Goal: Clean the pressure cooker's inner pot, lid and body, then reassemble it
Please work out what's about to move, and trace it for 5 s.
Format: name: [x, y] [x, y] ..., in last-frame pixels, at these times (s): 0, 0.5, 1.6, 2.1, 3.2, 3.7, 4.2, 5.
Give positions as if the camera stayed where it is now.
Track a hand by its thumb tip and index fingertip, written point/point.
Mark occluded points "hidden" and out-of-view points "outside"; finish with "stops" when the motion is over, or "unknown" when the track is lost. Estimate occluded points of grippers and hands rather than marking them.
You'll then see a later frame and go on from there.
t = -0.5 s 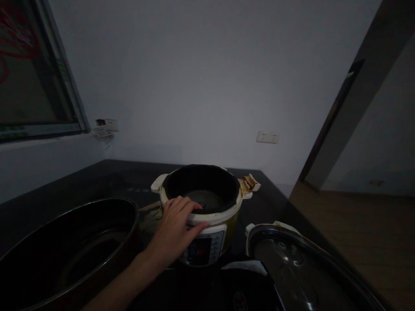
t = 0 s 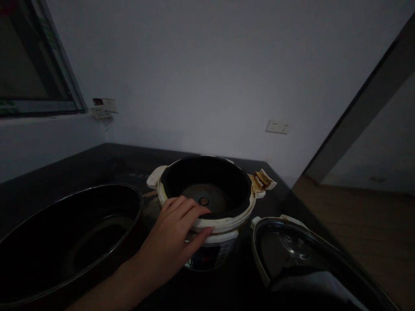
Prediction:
black and white cleaning cloth: hidden [255, 181] [210, 213] [205, 214] [210, 175] [235, 209] [234, 179] [216, 166]
left hand: [210, 225]/[211, 215] [238, 280]/[248, 272] [235, 254]/[244, 259] [241, 255]/[240, 260] [241, 239]/[246, 214] [244, 240]/[247, 231] [240, 234]/[243, 215] [240, 235]/[246, 217]

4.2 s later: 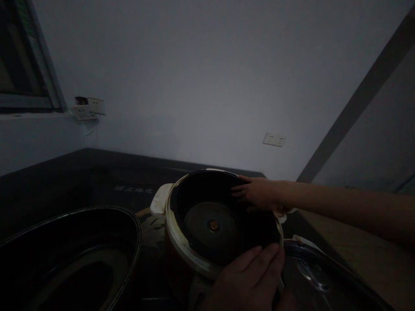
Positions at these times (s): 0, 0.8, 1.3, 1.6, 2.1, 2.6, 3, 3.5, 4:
black and white cleaning cloth: [245, 197] [225, 181] [242, 213] [257, 242] [213, 186] [222, 191] [253, 226] [228, 245] [228, 250]
left hand: [291, 287]/[285, 255] [289, 288]/[286, 258] [292, 300]/[290, 288] [305, 309]/[298, 300] [299, 304]/[289, 290] [296, 300]/[288, 297] outside [296, 310]/[289, 281] [290, 306]/[282, 297]
right hand: [245, 211]/[237, 207] [229, 191]/[213, 190] unknown

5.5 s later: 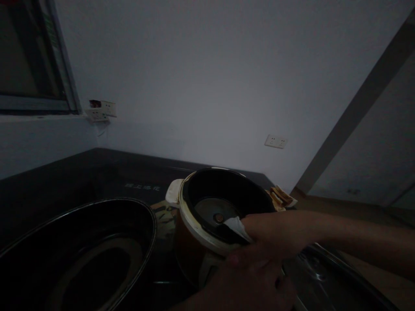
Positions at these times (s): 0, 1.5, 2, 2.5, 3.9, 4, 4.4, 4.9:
black and white cleaning cloth: [234, 230] [221, 179] [203, 187] [218, 178] [200, 202] [201, 195] [218, 189] [204, 200]
left hand: [284, 294]/[278, 283] [290, 297]/[282, 285] [292, 290]/[285, 280] [289, 287]/[280, 282] [296, 280]/[290, 267] [295, 277]/[291, 270] [290, 285]/[285, 281] [292, 279]/[282, 272]
right hand: [226, 267]/[230, 265] [219, 167]/[216, 173] [191, 193]/[202, 194] [216, 169]/[214, 174] [194, 199]/[189, 196] [199, 193]/[194, 191] [216, 188]/[212, 189] [205, 213]/[214, 216]

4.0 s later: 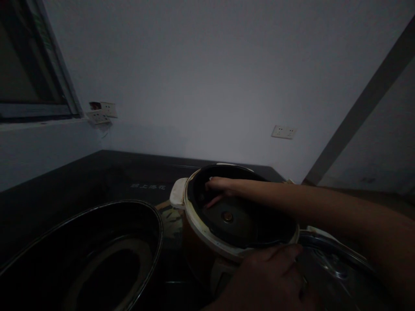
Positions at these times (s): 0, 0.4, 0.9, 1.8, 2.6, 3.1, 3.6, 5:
black and white cleaning cloth: [207, 194] [224, 186] [211, 199] [218, 170] [256, 226] [244, 176] [213, 180] [220, 200]
left hand: [320, 285]/[312, 274] [314, 293]/[306, 288] [315, 286]/[301, 276] [312, 279]/[302, 254] [304, 293]/[298, 264] [303, 284]/[295, 258] [291, 284]/[292, 257] [277, 278]/[284, 254]
right hand: [205, 191]/[200, 189] [222, 185]/[218, 186] [212, 213]/[222, 217] [225, 173]/[222, 177] [275, 231]/[273, 247] [249, 182]/[241, 185] [221, 187]/[209, 189] [228, 205]/[219, 202]

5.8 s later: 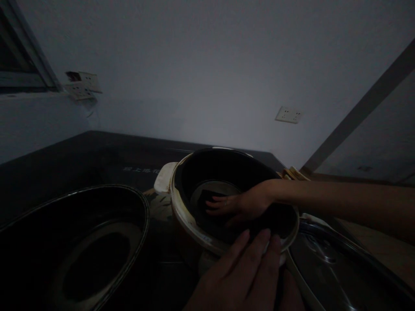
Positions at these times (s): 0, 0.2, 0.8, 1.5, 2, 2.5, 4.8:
black and white cleaning cloth: [213, 201] [216, 194] [209, 208] [233, 213] [239, 219] [226, 190] [235, 215]
left hand: [266, 278]/[279, 252] [267, 283]/[280, 255] [278, 281]/[277, 241] [269, 286]/[282, 253] [264, 279]/[280, 249] [246, 277]/[279, 261] unknown
right hand: [227, 230]/[206, 214] [219, 215]/[207, 192] [225, 231]/[202, 236] [244, 210]/[235, 219] [240, 230]/[238, 235] [215, 196]/[221, 195] [249, 231]/[246, 235]

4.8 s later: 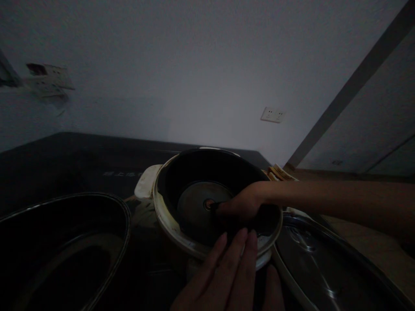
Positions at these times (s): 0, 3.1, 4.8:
right hand: [237, 230]/[234, 235] [235, 231]/[236, 241] [232, 219]/[229, 230]

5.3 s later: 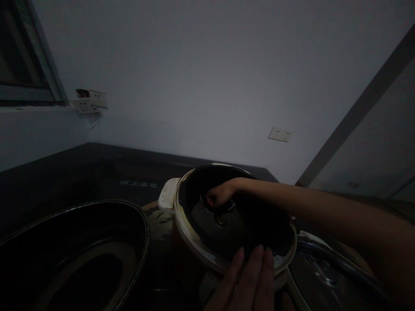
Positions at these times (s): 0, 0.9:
black and white cleaning cloth: [219, 204] [211, 198]
right hand: [218, 210]/[215, 210] [226, 203]/[209, 193]

